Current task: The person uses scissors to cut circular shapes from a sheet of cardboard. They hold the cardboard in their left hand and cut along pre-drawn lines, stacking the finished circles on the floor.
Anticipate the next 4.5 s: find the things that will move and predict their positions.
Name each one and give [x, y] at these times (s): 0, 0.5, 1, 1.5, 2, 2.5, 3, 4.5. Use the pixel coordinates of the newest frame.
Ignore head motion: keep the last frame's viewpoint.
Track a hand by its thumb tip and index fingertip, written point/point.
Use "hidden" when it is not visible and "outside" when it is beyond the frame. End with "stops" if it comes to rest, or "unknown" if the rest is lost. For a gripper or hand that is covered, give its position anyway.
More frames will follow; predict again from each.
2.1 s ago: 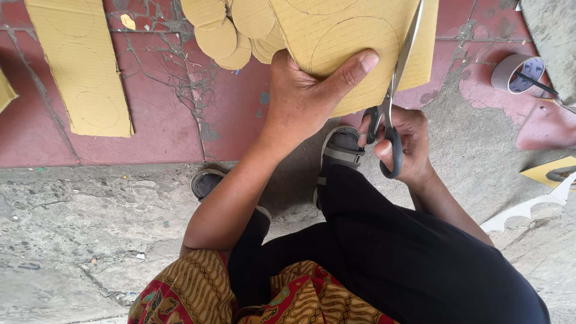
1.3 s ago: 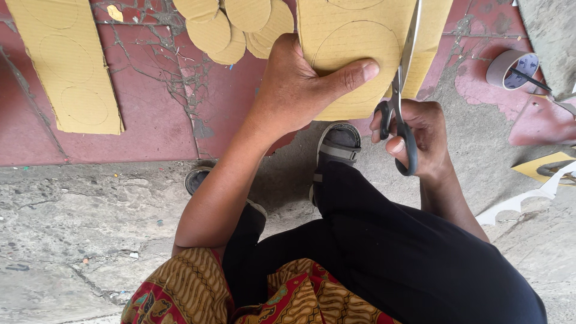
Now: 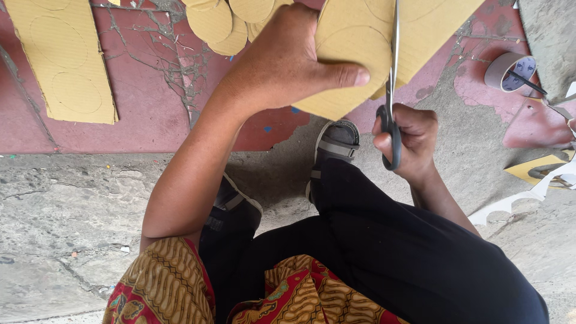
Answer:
black-handled scissors: [390, 92] [400, 87] [399, 91] [403, 89] [407, 82] [401, 75] [407, 71] [398, 70]
cardboard sheet with drawn circles: [392, 36] [427, 25] [446, 33] [446, 40] [461, 28] [455, 34] [461, 45] [458, 50]
left hand: [370, 79]/[367, 34] [369, 39]/outside [368, 52]/outside [380, 57]/[372, 3] [347, 57]/[334, 36] [386, 48]/[376, 42] [382, 47]/[376, 39] [371, 44]/[366, 38]
right hand: [378, 140]/[379, 138] [402, 142]/[378, 130] [387, 147]/[380, 131] [414, 149]/[384, 129] [397, 132]/[378, 126] [409, 131]/[377, 127] [441, 123]/[385, 132] [391, 116]/[383, 115]

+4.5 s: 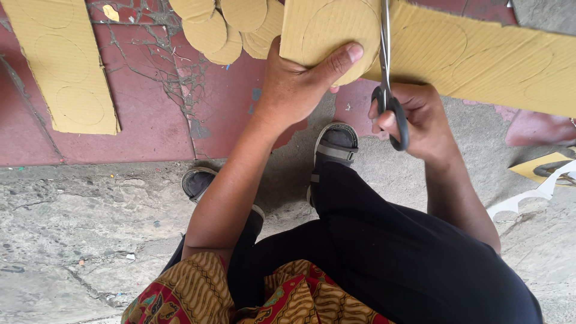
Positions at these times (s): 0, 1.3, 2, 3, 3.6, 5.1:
black-handled scissors: [385, 74] [400, 76] [398, 79] [366, 69] [365, 69] [390, 89]
cardboard sheet with drawn circles: [441, 54] [443, 67] [444, 60] [434, 66] [432, 57] [386, 12]
left hand: [355, 51]/[352, 44] [370, 69]/[365, 50] [369, 66]/[365, 55] [353, 30]/[350, 30] [351, 15]/outside [367, 67]/[365, 54]
right hand: [380, 120]/[374, 118] [409, 137]/[380, 111] [407, 139]/[378, 116] [360, 117]/[368, 116] [354, 117]/[367, 113] [388, 151]/[376, 129]

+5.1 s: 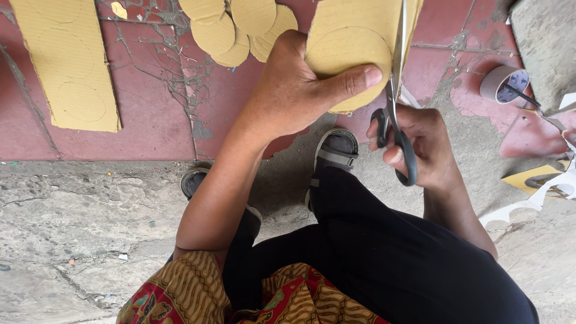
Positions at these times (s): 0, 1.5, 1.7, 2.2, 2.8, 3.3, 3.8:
black-handled scissors: [392, 101] [415, 121] [415, 126] [410, 122] [412, 122] [409, 115] [423, 123]
cardboard sheet with drawn circles: [392, 31] [471, 80] [469, 81] [452, 85] [437, 102] [436, 91] [445, 99]
cardboard circle: hidden [378, 91] [381, 89] [371, 82] [374, 89] [369, 74] [383, 84]
left hand: [372, 80]/[370, 67] [412, 110]/[409, 97] [411, 113]/[403, 96] [408, 89]/[407, 72] [400, 105]/[394, 87] [400, 81]/[401, 71] [419, 96]/[413, 81]
right hand: [388, 158]/[377, 137] [396, 186]/[389, 145] [400, 192]/[385, 149] [397, 184]/[379, 147] [405, 185]/[388, 147] [395, 170]/[386, 148] [418, 185]/[398, 154]

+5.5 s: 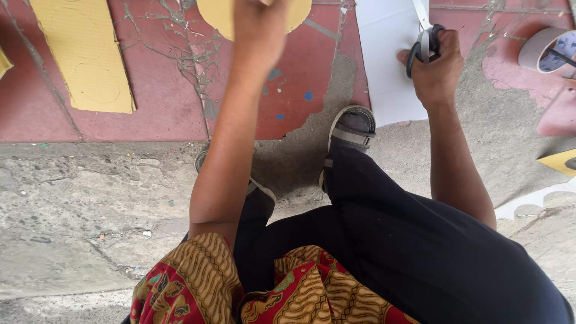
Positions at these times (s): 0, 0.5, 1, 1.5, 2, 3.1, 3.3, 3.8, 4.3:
black-handled scissors: [425, 34] [383, 85] [524, 48] [379, 73] [482, 36] [390, 64] [391, 68] [403, 70] [412, 64]
cardboard sheet with drawn circles: hidden outside [298, 29] [200, 59] [335, 5] [263, 2] [267, 4] [293, 2] [324, 1]
right hand: [402, 52]/[431, 38] [401, 71]/[410, 57] [474, 81]/[477, 54] [372, 92]/[400, 64] [437, 69]/[475, 33] [378, 128]/[370, 115] [381, 130]/[372, 116] [392, 127]/[375, 114] [395, 126]/[390, 114]

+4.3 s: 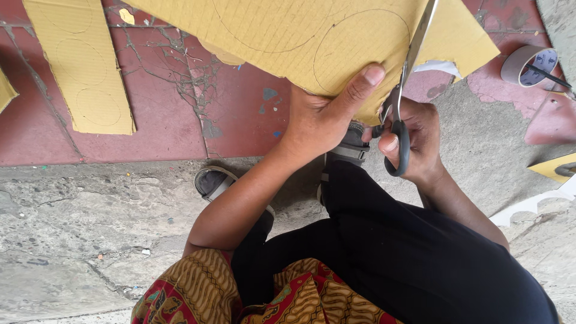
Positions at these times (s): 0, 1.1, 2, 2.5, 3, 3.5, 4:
black-handled scissors: [399, 88] [400, 88] [406, 85] [409, 87] [403, 95] [409, 101] [403, 102]
cardboard sheet with drawn circles: [315, 36] [354, 35] [359, 34] [375, 38] [376, 44] [386, 46] [393, 52]
left hand: [372, 77]/[373, 64] [360, 42]/[359, 33] [364, 46]/[362, 30] [365, 34]/[369, 31] [358, 40]/[359, 40] [370, 59]/[368, 43] [371, 53]/[365, 34]
right hand: [386, 147]/[381, 133] [405, 148]/[395, 141] [396, 136]/[394, 130] [401, 141]/[387, 123] [387, 144]/[388, 131] [404, 163]/[389, 134] [405, 161]/[386, 139]

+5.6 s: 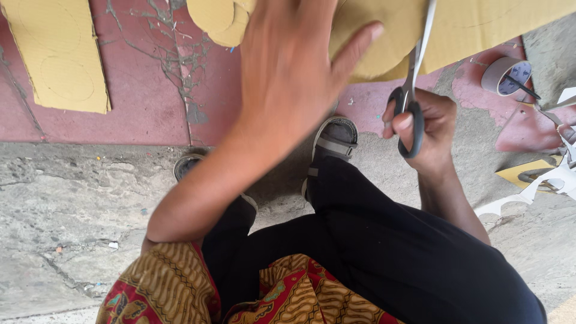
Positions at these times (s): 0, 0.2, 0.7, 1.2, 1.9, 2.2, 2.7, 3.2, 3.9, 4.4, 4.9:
black-handled scissors: [412, 70] [428, 59] [393, 82] [406, 74] [399, 75] [399, 69] [403, 75] [408, 81] [401, 81] [404, 87] [408, 81]
cardboard sheet with drawn circles: [445, 27] [439, 15] [436, 25] [441, 34] [446, 44] [447, 41] [448, 51] [451, 65] [437, 77] [429, 78] [429, 68]
left hand: [373, 31]/outside [415, 135]/[375, 145] [380, 35]/[371, 28] [387, 39]/[375, 26] [377, 37]/[366, 35] [382, 43]/[370, 29] [383, 59]/[374, 34] [388, 71]/[381, 35] [393, 46]/[388, 27] [399, 59]/[389, 34] [386, 45]/[387, 42]
right hand: [403, 123]/[390, 123] [429, 122]/[405, 124] [397, 140]/[368, 128] [423, 133]/[379, 128] [435, 115]/[379, 131] [424, 120]/[378, 121] [407, 126]/[384, 119] [415, 137]/[391, 121] [397, 138]/[377, 120] [389, 133]/[385, 122] [387, 128]/[384, 116]

